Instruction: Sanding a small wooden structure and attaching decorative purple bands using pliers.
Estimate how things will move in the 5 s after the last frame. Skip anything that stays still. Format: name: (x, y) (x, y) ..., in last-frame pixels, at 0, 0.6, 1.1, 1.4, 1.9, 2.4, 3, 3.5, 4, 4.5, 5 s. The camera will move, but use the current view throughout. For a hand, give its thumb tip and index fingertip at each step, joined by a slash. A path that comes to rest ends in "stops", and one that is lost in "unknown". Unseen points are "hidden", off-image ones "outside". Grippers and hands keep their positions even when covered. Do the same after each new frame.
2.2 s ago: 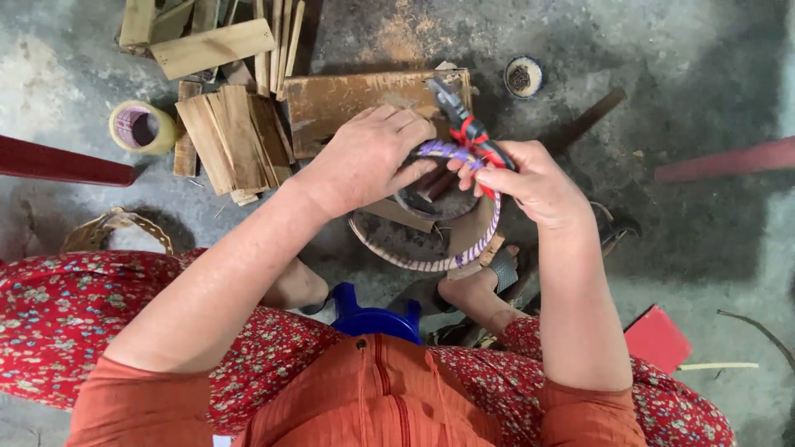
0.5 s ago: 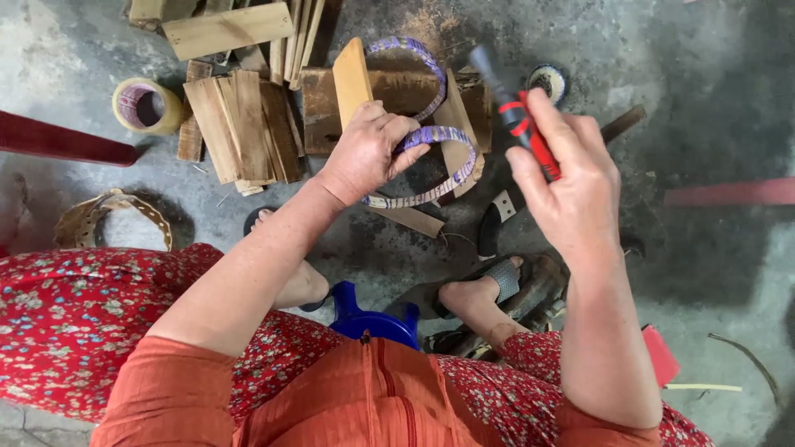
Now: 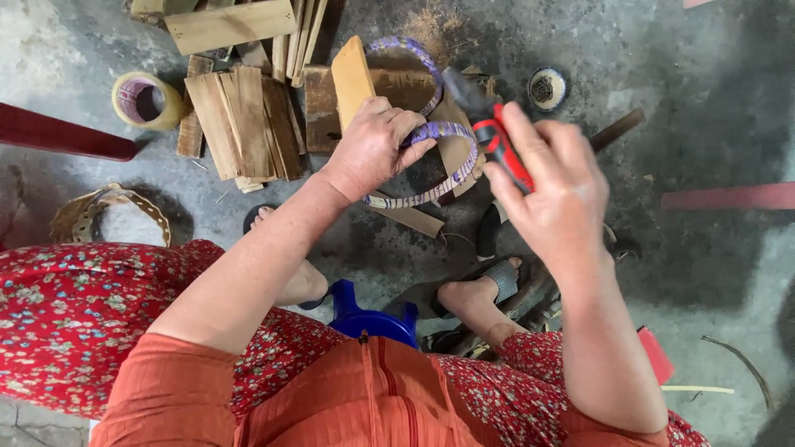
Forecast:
wooden slat frame with purple-wrapped hoops: (407, 122) (413, 97) (410, 83) (407, 83) (406, 93) (419, 85) (418, 90) (408, 83) (414, 88) (410, 81) (439, 140)
red and black pliers: (491, 130) (527, 115) (498, 144) (496, 144) (519, 160) (532, 137) (552, 148) (493, 164) (538, 153) (494, 172) (489, 185)
left hand: (434, 143)/(420, 126) (443, 144)/(429, 123) (448, 140)/(425, 128) (453, 150)/(433, 127) (446, 144)/(427, 127) (452, 149)/(434, 128) (454, 150)/(430, 132) (451, 145)/(432, 125) (451, 144)/(433, 123) (454, 152)/(435, 130) (434, 97)/(424, 88)
right hand: (489, 164)/(503, 113) (519, 159)/(536, 105) (504, 176)/(521, 128) (506, 178)/(521, 132) (512, 181)/(539, 137) (529, 184)/(544, 131) (534, 185)/(565, 134) (496, 188)/(517, 147) (523, 189)/(554, 141) (494, 195)/(514, 151) (499, 209)/(485, 200)

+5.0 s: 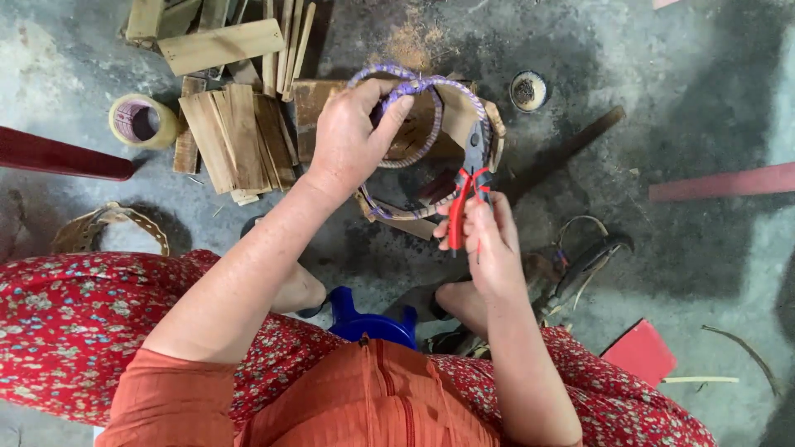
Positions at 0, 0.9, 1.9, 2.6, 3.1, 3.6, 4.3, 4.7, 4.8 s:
red and black pliers: (472, 184) (445, 180) (451, 183) (456, 181) (455, 180) (451, 187) (453, 182) (448, 185) (457, 180)
left hand: (414, 103)/(405, 95) (427, 124)/(426, 115) (437, 129)/(432, 117) (432, 133)/(424, 119) stops
right hand: (482, 205)/(470, 198) (462, 199)/(448, 219) (468, 203)/(449, 214) (448, 206)/(460, 209) (454, 207)/(450, 209) (461, 209)/(455, 224) (453, 207)/(456, 218) (452, 209)/(446, 216) (446, 208)/(455, 211)

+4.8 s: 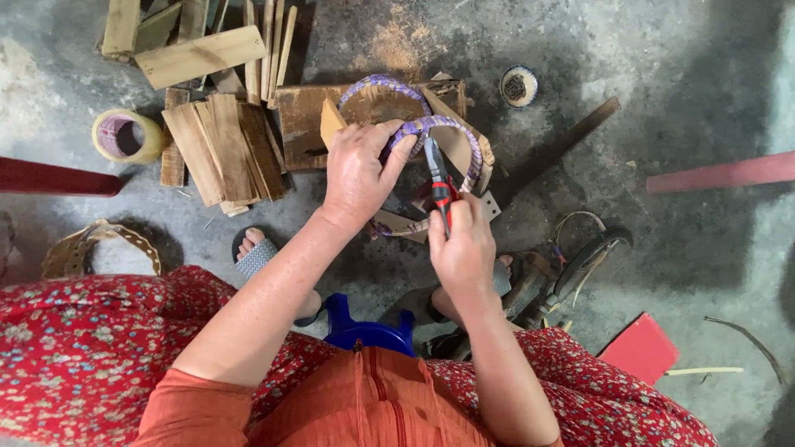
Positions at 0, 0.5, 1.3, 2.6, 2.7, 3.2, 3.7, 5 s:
wooden slat frame with purple-wrapped hoops: (410, 151) (406, 143) (318, 86) (419, 133) (421, 139) (429, 145) (432, 126) (449, 134)
red and black pliers: (441, 189) (437, 200) (532, 109) (433, 238) stops
left hand: (412, 140)/(403, 129) (367, 102)/(369, 117) (268, 63)/(270, 59) (333, 100)/(354, 99) (341, 102)/(362, 101) (352, 106)/(376, 111) (350, 119)/(364, 121) (343, 110)/(362, 86)
right hand: (433, 215)/(444, 217) (433, 227)/(438, 229) (537, 109)/(528, 123) (488, 158)/(469, 158) (496, 166)/(466, 160) (480, 189)/(482, 159) (486, 176)/(498, 138) (476, 192)/(485, 154)

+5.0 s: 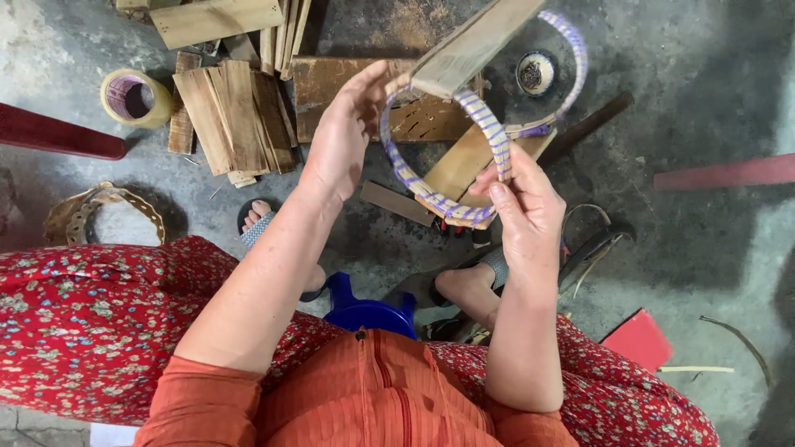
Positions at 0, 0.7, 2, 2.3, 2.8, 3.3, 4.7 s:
wooden slat frame with purple-wrapped hoops: (470, 118) (441, 129) (401, 108) (403, 94) (404, 106) (412, 140) (442, 132)
red and black pliers: (451, 228) hidden (454, 206) (487, 185) (549, 142) (442, 172) (442, 177)
left hand: (360, 86)/(381, 62) (398, 102)/(397, 131) (316, 85)/(347, 113) (317, 77)/(349, 112) (346, 99)/(342, 51) (380, 106)/(378, 97) (420, 123)/(421, 115)
right hand: (494, 180)/(506, 140) (499, 175)/(496, 143) (442, 216)/(451, 214) (486, 190)/(486, 191) (547, 172)/(526, 161) (462, 191)/(442, 204) (457, 197)/(446, 218)

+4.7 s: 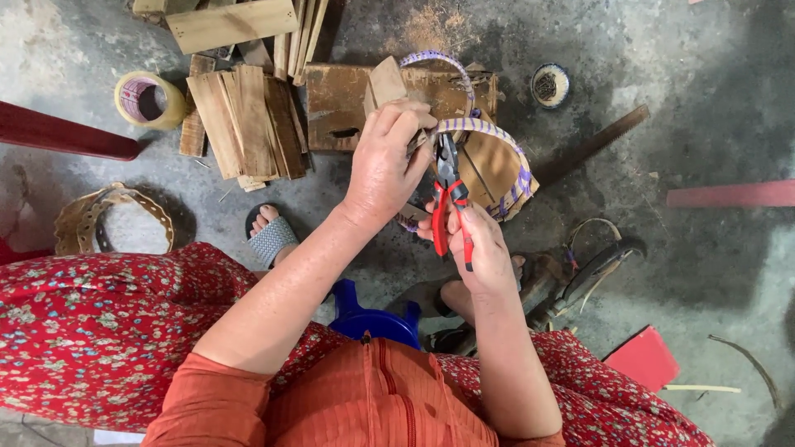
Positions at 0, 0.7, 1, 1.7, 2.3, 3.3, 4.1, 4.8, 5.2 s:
wooden slat frame with purple-wrapped hoops: (453, 147) (457, 142) (461, 137) (461, 138) (459, 137) (364, 88) (372, 75) (429, 75) (450, 79)
red and black pliers: (451, 192) (455, 199) (446, 209) (452, 213) (444, 224) (598, 133) (511, 167) (480, 224) (480, 224)
left hand: (431, 137)/(432, 129) (436, 135)/(439, 128) (435, 134)/(440, 128) (437, 136)/(440, 132) (435, 137)/(441, 131) (289, 60)/(287, 53) (294, 63)/(287, 55) (337, 90)/(332, 89) (352, 102)/(347, 101)
right hand: (466, 212)/(453, 233) (459, 221)/(462, 234) (471, 226)/(455, 250) (452, 219)/(461, 226) (466, 228)/(450, 244) (579, 136)/(566, 154) (493, 182)/(487, 192) (505, 176)/(499, 180) (555, 147)/(524, 123)

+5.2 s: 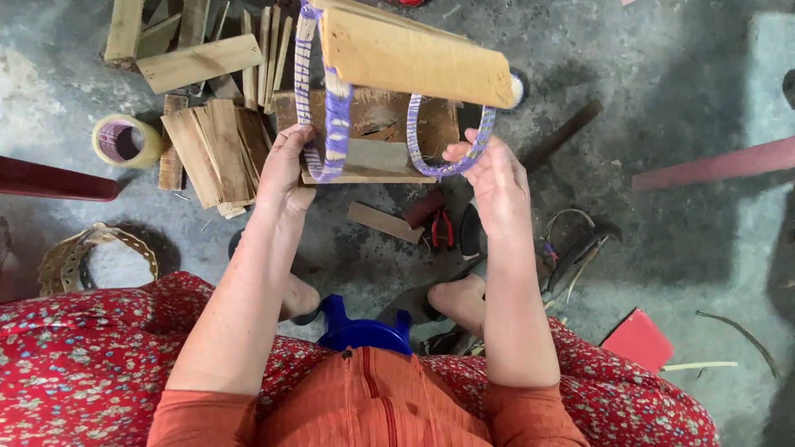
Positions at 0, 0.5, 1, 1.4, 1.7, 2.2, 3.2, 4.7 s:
wooden slat frame with purple-wrapped hoops: (397, 97) (408, 102) (460, 174) (445, 136) (413, 133) (424, 127) (445, 145) (341, 115)
left hand: (311, 127)/(307, 127) (314, 127)/(321, 130) (369, 144)/(374, 127) (426, 192)/(414, 165) (373, 151)/(373, 148) (365, 139)/(375, 139) (367, 149)/(387, 145) (337, 132)/(328, 119)
right hand: (500, 149)/(471, 130) (482, 151)/(480, 122) (484, 134)/(481, 124) (476, 137)/(476, 137) (468, 132)/(474, 96) (477, 167)/(467, 161) (469, 206)/(467, 200) (463, 195)/(460, 191)

